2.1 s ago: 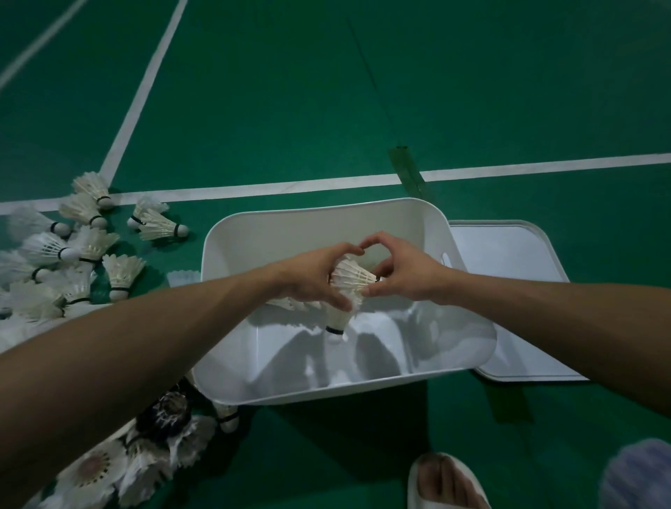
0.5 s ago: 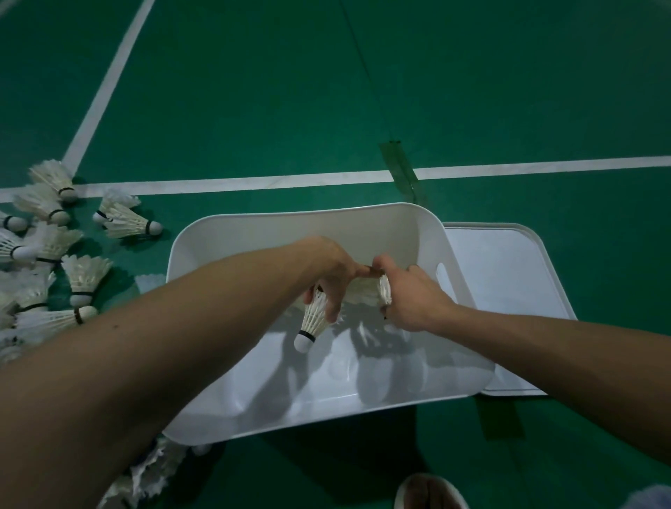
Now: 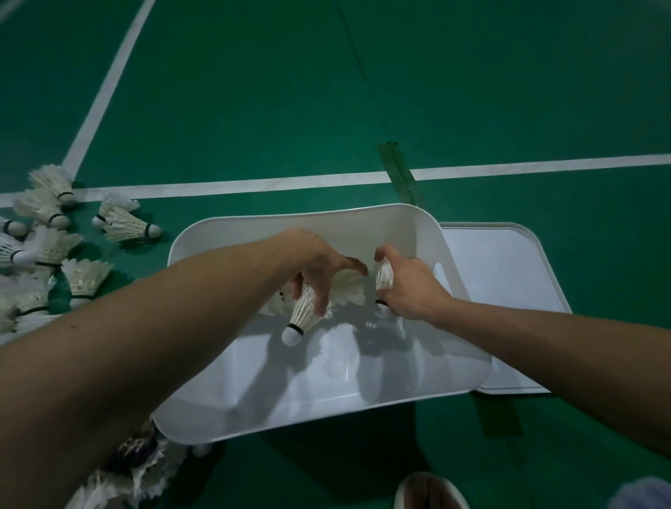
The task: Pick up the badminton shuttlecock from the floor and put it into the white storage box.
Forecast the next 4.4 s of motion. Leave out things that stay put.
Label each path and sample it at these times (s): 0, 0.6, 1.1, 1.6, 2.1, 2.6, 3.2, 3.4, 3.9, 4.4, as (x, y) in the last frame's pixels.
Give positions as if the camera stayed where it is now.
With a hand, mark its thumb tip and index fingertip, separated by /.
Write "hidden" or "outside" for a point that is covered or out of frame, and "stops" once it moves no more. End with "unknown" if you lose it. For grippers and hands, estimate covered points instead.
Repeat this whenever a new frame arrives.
white feather shuttlecock: (384, 283) (376, 277) (376, 288) (375, 283) (375, 281) (372, 296) stops
white feather shuttlecock: (303, 317) (301, 316) (293, 325) (257, 346) (260, 343) (278, 318) (291, 318) (294, 321) (280, 340) (269, 352)
left hand: (318, 316)/(365, 269) (315, 314)/(365, 270) (304, 310)/(345, 251) (263, 343)/(311, 279) (262, 342)/(306, 277) (275, 331)/(310, 272) (290, 348)/(304, 285) (283, 346)/(309, 278) (234, 342)/(250, 283) (191, 335)/(210, 258)
right hand: (378, 293)/(372, 258) (375, 273)/(378, 262) (373, 280)/(373, 273) (377, 288)/(377, 273) (371, 279)/(379, 277) (373, 279)/(380, 257) (288, 348)/(281, 281) (296, 339)/(293, 298) (295, 359)/(286, 318) (273, 362)/(276, 330)

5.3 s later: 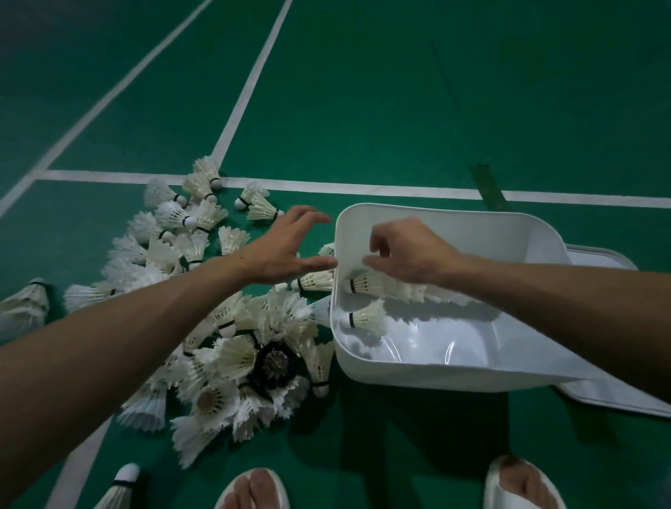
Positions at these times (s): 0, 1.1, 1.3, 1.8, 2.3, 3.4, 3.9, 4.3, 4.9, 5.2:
white feather shuttlecock: (327, 252) (327, 252) (327, 252) (333, 243) (329, 243) (321, 226) (317, 204) (392, 197) (458, 298) (443, 316)
white feather shuttlecock: (315, 281) (315, 281) (315, 281) (315, 281) (315, 281) (292, 239) (280, 205) (325, 144) (399, 203) (430, 199)
white plastic shuttlecock: (286, 256) (286, 256) (283, 259) (291, 277) (285, 279) (283, 259) (285, 242) (334, 207) (389, 273) (412, 267)
left hand: (337, 263)/(331, 220) (285, 253)/(291, 231) (288, 244)/(292, 220) (301, 264)/(336, 252) (301, 263)/(312, 258) (285, 259)/(292, 232) (278, 243)/(273, 198) (321, 211)/(310, 141) (374, 263)/(391, 192) (398, 262)/(419, 191)
right hand: (361, 257)/(372, 251) (303, 251)/(303, 237) (312, 242)/(304, 234) (326, 244)/(316, 236) (324, 235)/(314, 233) (321, 224)/(312, 209) (318, 185)/(304, 192) (407, 179)/(392, 180) (450, 295)/(449, 276) (447, 320)/(438, 304)

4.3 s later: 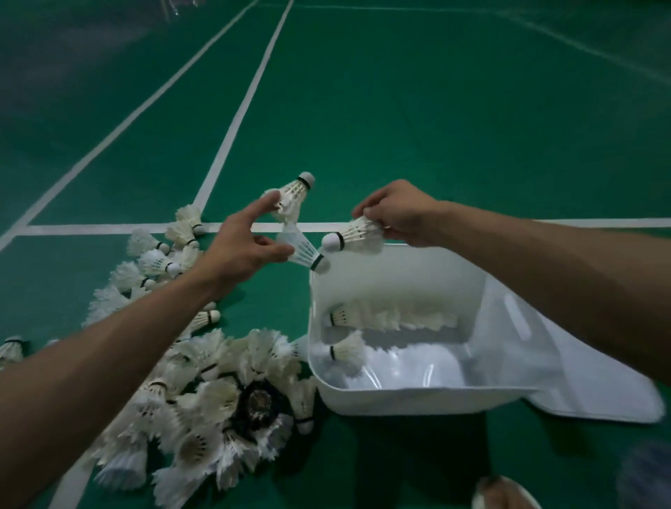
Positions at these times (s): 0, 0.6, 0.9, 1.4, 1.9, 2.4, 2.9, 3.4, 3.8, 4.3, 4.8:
white feather shuttlecock: (354, 237) (417, 323) (408, 344) (374, 347) (363, 350) stops
white feather shuttlecock: (291, 196) (368, 242) (396, 236) (384, 251) (381, 256) (389, 281) (413, 321) (414, 344) (408, 345) (388, 348) (386, 347)
white plastic shuttlecock: (303, 250) (355, 305) (376, 299) (361, 302) (360, 303) (360, 320) (373, 348) (363, 308) (366, 311) (371, 309) (383, 312)
left hand: (292, 253)/(279, 192) (345, 297)/(356, 231) (366, 294)/(380, 229) (358, 293)/(376, 242) (358, 295)/(377, 248) (361, 313)/(388, 273) (372, 331)/(410, 303) (351, 296)/(377, 291) (356, 300)/(376, 291) (362, 301)/(383, 291) (376, 304)/(385, 307)
right hand: (367, 220)/(355, 221) (417, 321)/(415, 303) (419, 345)/(410, 330) (385, 352)/(381, 335) (371, 353)/(370, 333) (401, 316)/(417, 303) (405, 334)/(393, 287) (417, 346)/(419, 344) (414, 343)/(424, 343) (397, 348)/(398, 347) (396, 350)/(402, 350)

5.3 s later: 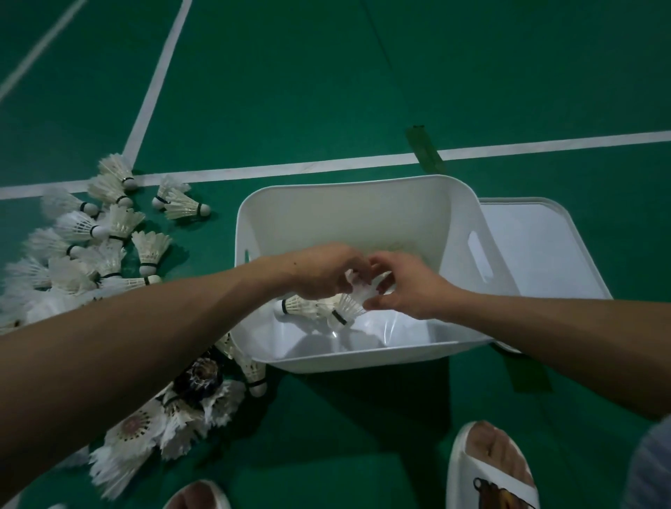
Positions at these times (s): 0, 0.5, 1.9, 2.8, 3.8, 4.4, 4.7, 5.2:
white plastic shuttlecock: (352, 302) (386, 284) (358, 307) stops
white feather shuttlecock: (186, 207) (186, 207) (186, 207) (186, 207) (172, 212) (193, 202) (187, 187) (266, 156)
white feather shuttlecock: (121, 224) (121, 224) (121, 224) (121, 224) (121, 224) (138, 210) (147, 202) (200, 143)
white feather shuttlecock: (150, 252) (150, 252) (150, 252) (150, 252) (147, 239) (142, 241) (128, 230) (179, 188)
left hand: (352, 285)/(369, 279) (323, 316)/(344, 275) (350, 297)/(340, 249) (160, 234)/(141, 214) (139, 233)/(138, 198) (129, 232)/(141, 198) (128, 195)/(138, 190) (186, 152)/(185, 136)
right hand: (361, 306)/(354, 267) (401, 288)/(386, 268) (362, 290)/(370, 269) (175, 209)/(182, 179) (178, 221)/(150, 205) (178, 190)/(163, 181) (184, 168)/(168, 166) (278, 157)/(265, 133)

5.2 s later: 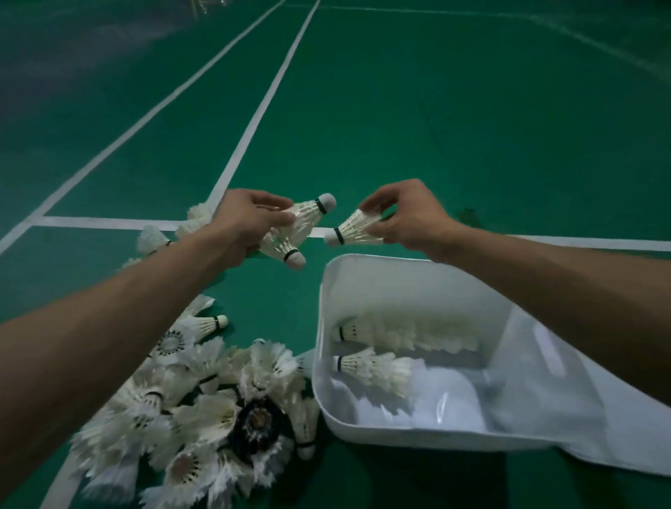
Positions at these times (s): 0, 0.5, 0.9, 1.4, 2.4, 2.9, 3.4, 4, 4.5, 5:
white feather shuttlecock: (354, 229) (454, 338) (453, 376) (429, 376) (416, 374) hidden hidden hidden hidden hidden
white feather shuttlecock: (307, 214) (415, 308) (408, 327) (411, 327) (410, 338) (443, 375) (459, 348) (447, 368) (432, 368) hidden
white feather shuttlecock: (281, 248) (378, 338) (372, 354) (379, 358) (373, 362) (392, 373) (409, 355) (400, 364) (406, 356) (441, 367)
left hand: (294, 219)/(293, 206) (397, 309)/(409, 288) (393, 323)/(403, 306) (394, 327)/(402, 309) (394, 338)/(398, 318) (422, 360)/(439, 336) (402, 344)/(428, 320) (392, 354)/(408, 337) (401, 356)/(409, 325) (438, 358)/(444, 351)
right hand: (368, 232)/(360, 211) (469, 344)/(464, 318) (468, 380)/(462, 356) (437, 381)/(432, 356) (433, 377)/(434, 358) (439, 357)/(426, 326) (469, 350)/(454, 316) (450, 369)/(445, 343) (435, 372)/(434, 349) (450, 369)/(444, 327)

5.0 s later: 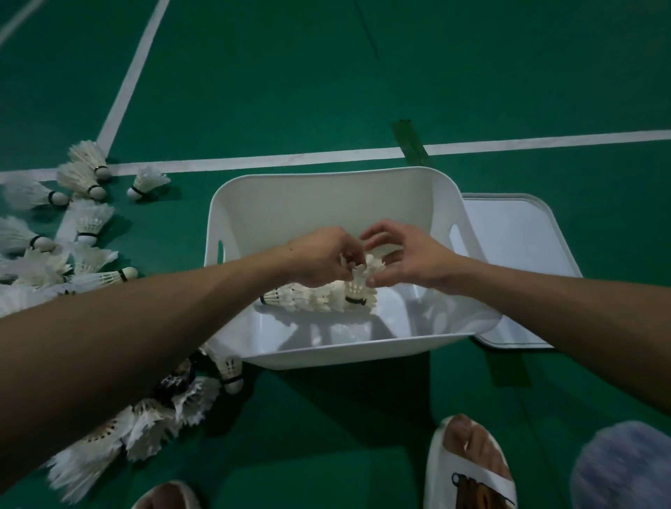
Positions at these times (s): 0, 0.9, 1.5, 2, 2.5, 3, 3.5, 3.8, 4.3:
white feather shuttlecock: (360, 284) (388, 278) (380, 286) stops
white feather shuttlecock: (92, 259) (92, 259) (92, 259) (92, 259) (92, 259) (92, 259) (92, 259) (92, 259) (76, 272)
bright white shuttlecock: (91, 222) (91, 222) (91, 222) (91, 222) (91, 222) (91, 222) (91, 222) (87, 213) (110, 237)
left hand: (355, 276)/(362, 268) (325, 303)/(367, 270) (326, 295)/(369, 270) (333, 292)/(354, 253) (224, 192)/(215, 161) (111, 212)/(100, 201) (95, 210)/(87, 182) (89, 214)/(95, 184) (111, 243)/(124, 226)
right hand: (365, 285)/(362, 244) (390, 264)/(389, 250) (385, 277)/(382, 264) (386, 280)/(396, 278) (263, 198)/(276, 172) (138, 188)/(149, 166) (135, 193)/(135, 168) (143, 204)/(137, 173) (157, 206)/(147, 183)

